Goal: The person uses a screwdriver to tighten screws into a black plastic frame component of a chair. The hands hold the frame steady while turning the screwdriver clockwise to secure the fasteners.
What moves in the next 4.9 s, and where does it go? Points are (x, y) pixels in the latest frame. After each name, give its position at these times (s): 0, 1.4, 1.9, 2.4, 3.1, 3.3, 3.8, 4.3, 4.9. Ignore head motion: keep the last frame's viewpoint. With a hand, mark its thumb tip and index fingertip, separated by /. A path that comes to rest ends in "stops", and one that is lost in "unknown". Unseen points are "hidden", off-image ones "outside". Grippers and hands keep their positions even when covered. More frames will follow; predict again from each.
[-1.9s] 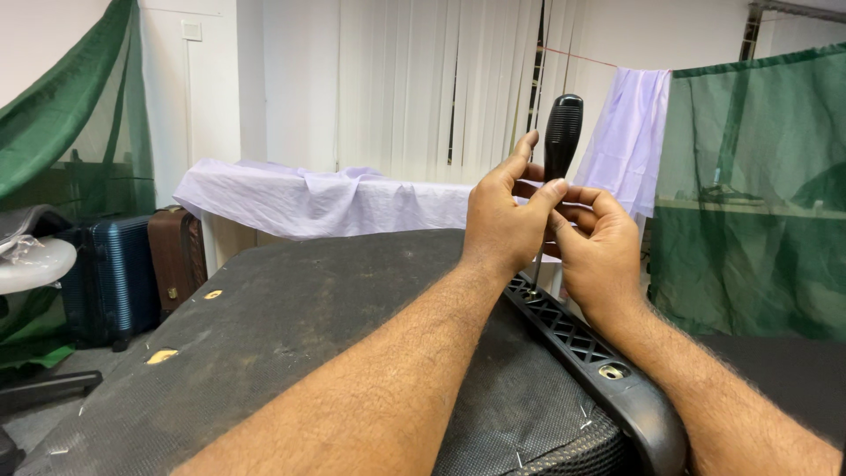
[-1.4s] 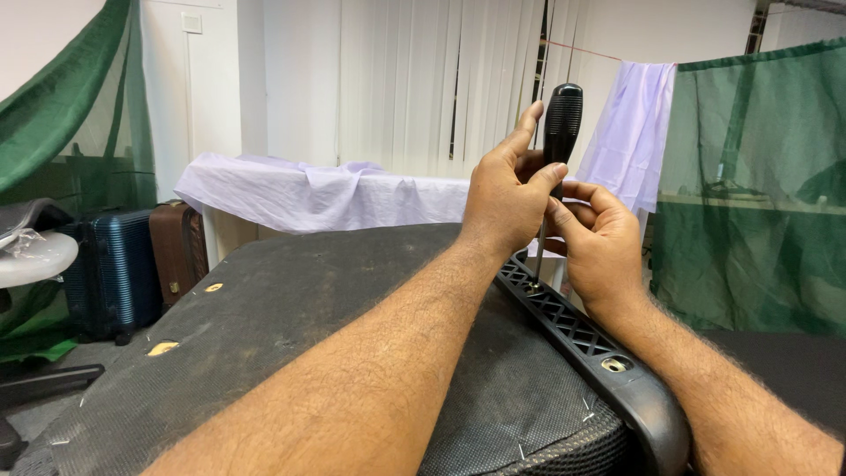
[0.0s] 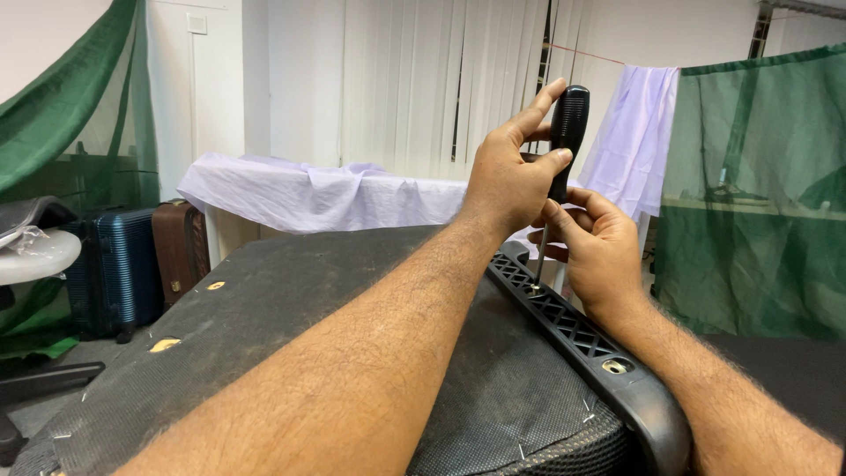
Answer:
left hand: (564, 155)/(557, 82) (570, 157)/(555, 75) (580, 157)/(549, 75) (577, 165)/(550, 79) (577, 166)/(551, 77) (571, 158)/(551, 75) (576, 166)/(546, 84) (564, 166)/(541, 87) (572, 171)/(542, 95)
right hand: (549, 205)/(546, 194) (565, 195)/(542, 194) (558, 195)/(541, 200) (555, 201)/(546, 197) (558, 198)/(545, 198) stops

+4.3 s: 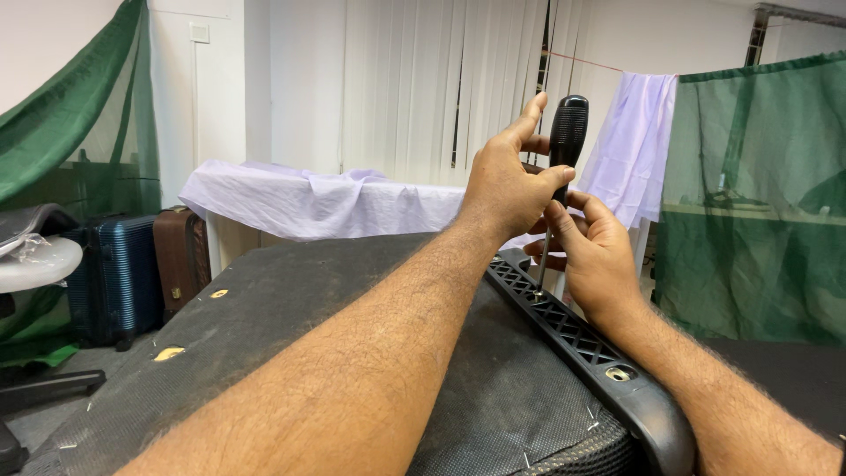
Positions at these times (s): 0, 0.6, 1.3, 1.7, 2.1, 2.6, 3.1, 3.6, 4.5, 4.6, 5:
left hand: (562, 171)/(539, 94) (570, 176)/(540, 101) (569, 164)/(543, 88) (580, 170)/(541, 98) (569, 178)/(539, 102) (569, 167)/(541, 98) (572, 174)/(548, 106) (562, 170)/(550, 101) (567, 172)/(545, 103) (570, 172)/(544, 99) (579, 149)/(573, 69)

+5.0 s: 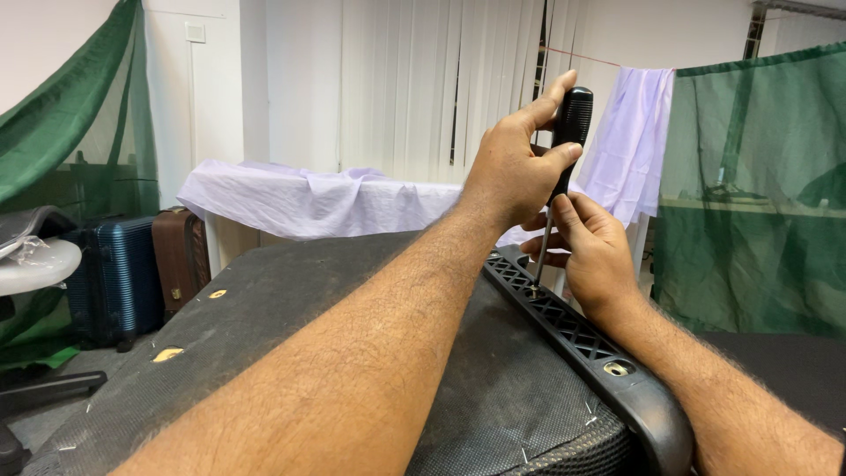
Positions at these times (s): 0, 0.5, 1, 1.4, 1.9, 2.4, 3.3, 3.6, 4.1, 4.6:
left hand: (576, 146)/(570, 65) (582, 148)/(579, 71) (577, 159)/(579, 70) (591, 161)/(572, 57) (579, 160)/(562, 65) (577, 153)/(560, 67) (583, 156)/(578, 77) (569, 149)/(573, 74) (571, 146)/(552, 65) (587, 145)/(575, 57)
right hand: (561, 198)/(536, 208) (560, 198)/(535, 206) (559, 198)/(538, 203) (556, 199)/(540, 197) (556, 198)/(547, 191) stops

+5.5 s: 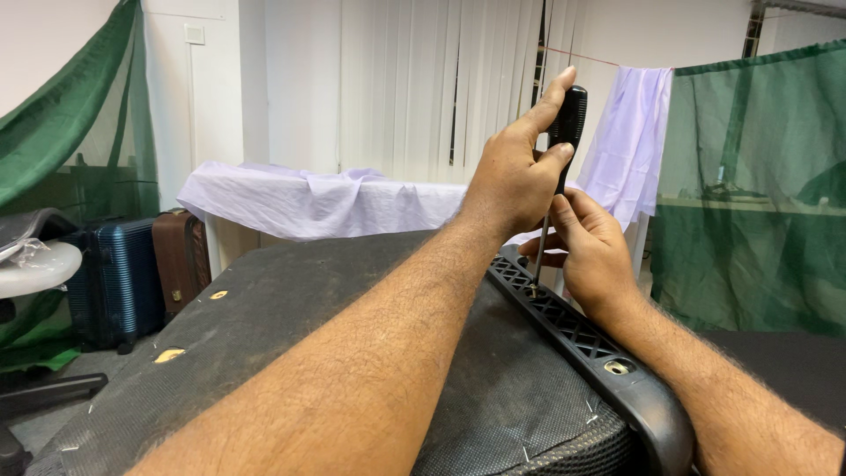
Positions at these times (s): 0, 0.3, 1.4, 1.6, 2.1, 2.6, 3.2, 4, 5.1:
left hand: (573, 138)/(573, 55) (580, 149)/(565, 67) (567, 151)/(566, 75) (572, 155)/(571, 82) (565, 144)/(565, 76) (563, 141)/(565, 79) (566, 149)/(565, 75) (563, 151)/(545, 72) (557, 143)/(555, 76)

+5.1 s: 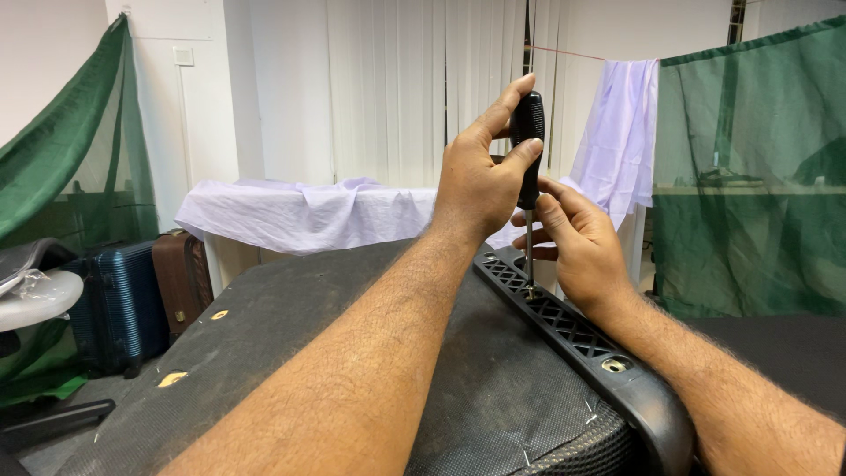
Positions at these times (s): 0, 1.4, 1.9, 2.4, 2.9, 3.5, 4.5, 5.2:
left hand: (537, 140)/(529, 73) (553, 155)/(516, 72) (545, 151)/(507, 72) (541, 149)/(524, 76) (534, 144)/(523, 61) stops
right hand: (545, 198)/(524, 183) (529, 203)/(521, 191) (531, 202)/(522, 191) (533, 199)/(524, 187) (537, 197)/(516, 198) stops

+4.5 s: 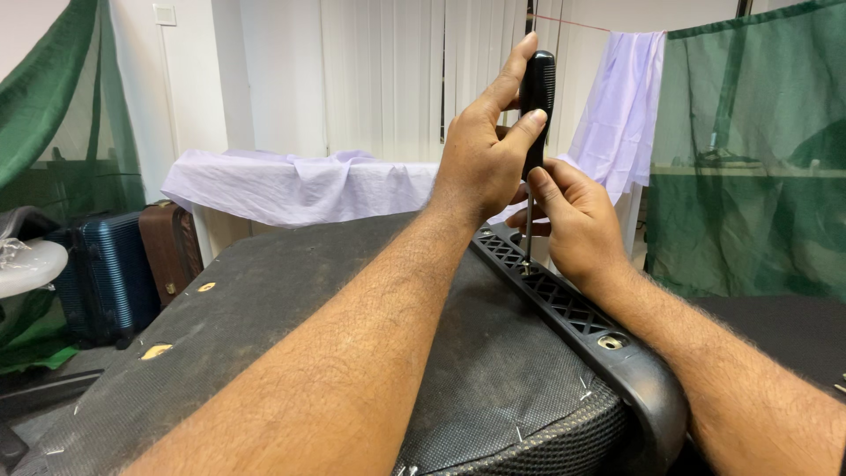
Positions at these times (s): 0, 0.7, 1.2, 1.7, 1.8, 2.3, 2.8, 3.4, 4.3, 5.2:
left hand: (540, 113)/(528, 30) (538, 114)/(525, 32) (541, 112)/(526, 31) (549, 120)/(527, 34) (538, 123)/(526, 33) (556, 121)/(525, 34) (559, 119)/(536, 31) (552, 120)/(528, 39) (543, 117)/(539, 35) (561, 116)/(534, 28)

